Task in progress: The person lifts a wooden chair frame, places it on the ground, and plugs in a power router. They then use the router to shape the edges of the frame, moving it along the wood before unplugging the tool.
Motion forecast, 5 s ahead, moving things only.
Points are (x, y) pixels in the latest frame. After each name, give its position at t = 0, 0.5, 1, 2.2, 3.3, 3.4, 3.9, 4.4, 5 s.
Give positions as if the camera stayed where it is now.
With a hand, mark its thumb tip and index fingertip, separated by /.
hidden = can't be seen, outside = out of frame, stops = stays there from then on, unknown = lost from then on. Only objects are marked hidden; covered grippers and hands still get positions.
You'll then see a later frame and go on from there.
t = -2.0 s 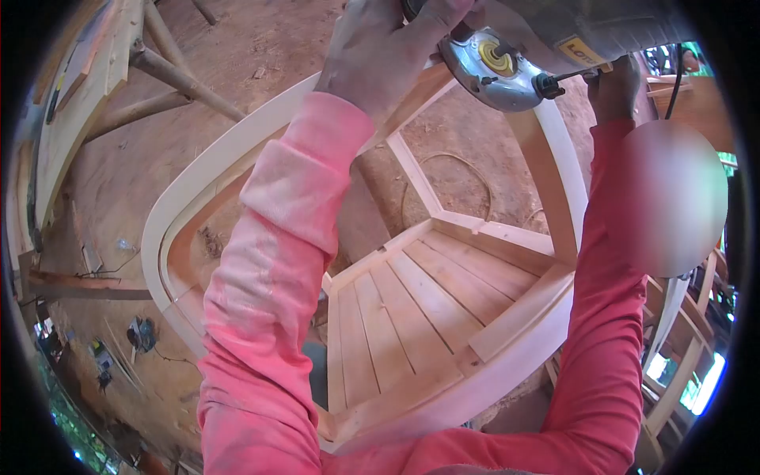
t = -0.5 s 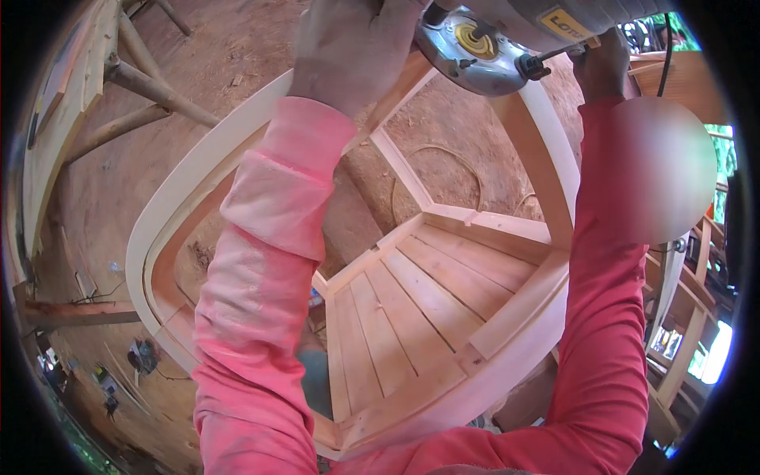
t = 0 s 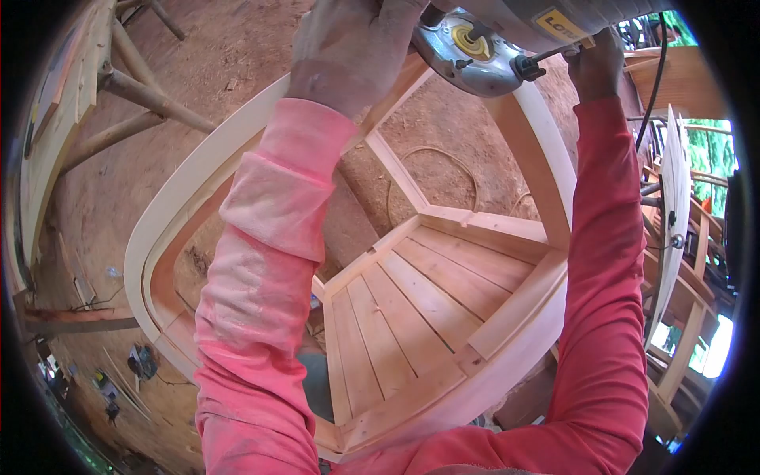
grey power router: (517, 21) (510, 23) (517, 21) (541, 59) (575, 100) (572, 103) (586, 124) (590, 143) (620, 184)
left hand: outside outside outside outside (544, 34)/(527, 9) (535, 32)/(518, 8) (579, 68)/(568, 54) (589, 106)/(550, 79) (602, 166)/(577, 126)
right hand: (567, 32)/(575, 17) (582, 21)/(571, 9) (594, 18)/(578, 5) (617, 58)/(602, 42) (632, 105)/(627, 108) (632, 107)/(628, 112) (636, 125)/(629, 127) (631, 161)/(621, 149) (633, 204)/(630, 187)

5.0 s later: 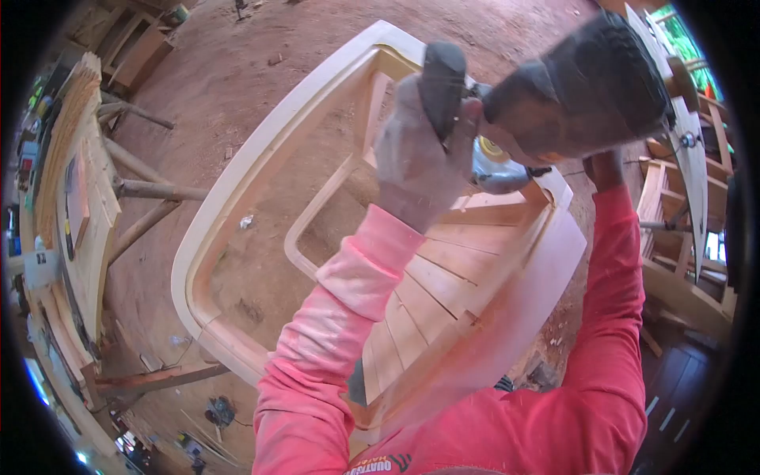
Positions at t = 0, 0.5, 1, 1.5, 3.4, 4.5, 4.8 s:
grey power router: (546, 109) (571, 137) (535, 105) (446, 65) hidden (386, 43) (398, 45)
left hand: (473, 110)/(435, 89) (503, 136)/(463, 106) (463, 108)/(419, 87) (374, 49)/(347, 36) unknown
right hand: (590, 121)/(583, 106) (606, 142)/(598, 127) (588, 106)/(577, 92) (517, 33)/(499, 28) unknown

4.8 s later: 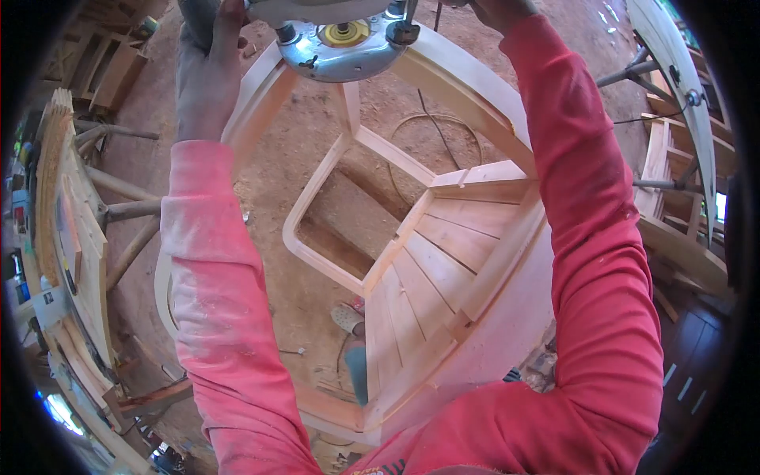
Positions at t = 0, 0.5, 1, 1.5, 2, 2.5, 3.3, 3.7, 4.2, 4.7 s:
grey power router: (338, 11) (406, 28) (470, 60) (529, 93) (565, 116) (586, 126) (616, 170) (616, 170) (616, 175) (606, 201)
left hand: (237, 4)/(227, 22) outside (361, 21)/outside (430, 62)/(415, 37) (474, 94)/(448, 31) (505, 110)/(469, 42) (554, 143)/(502, 122) (568, 154)/(529, 113) (572, 151)/(565, 81) (565, 193)/(545, 135)
right hand: outside outside (555, 24)/(535, 10) (596, 91)/(599, 70) (613, 115)/(612, 100) (617, 139)/(626, 116) (630, 181)/(637, 169) (630, 195)/(633, 185) (622, 201)/(635, 186) (626, 212)/(631, 201)

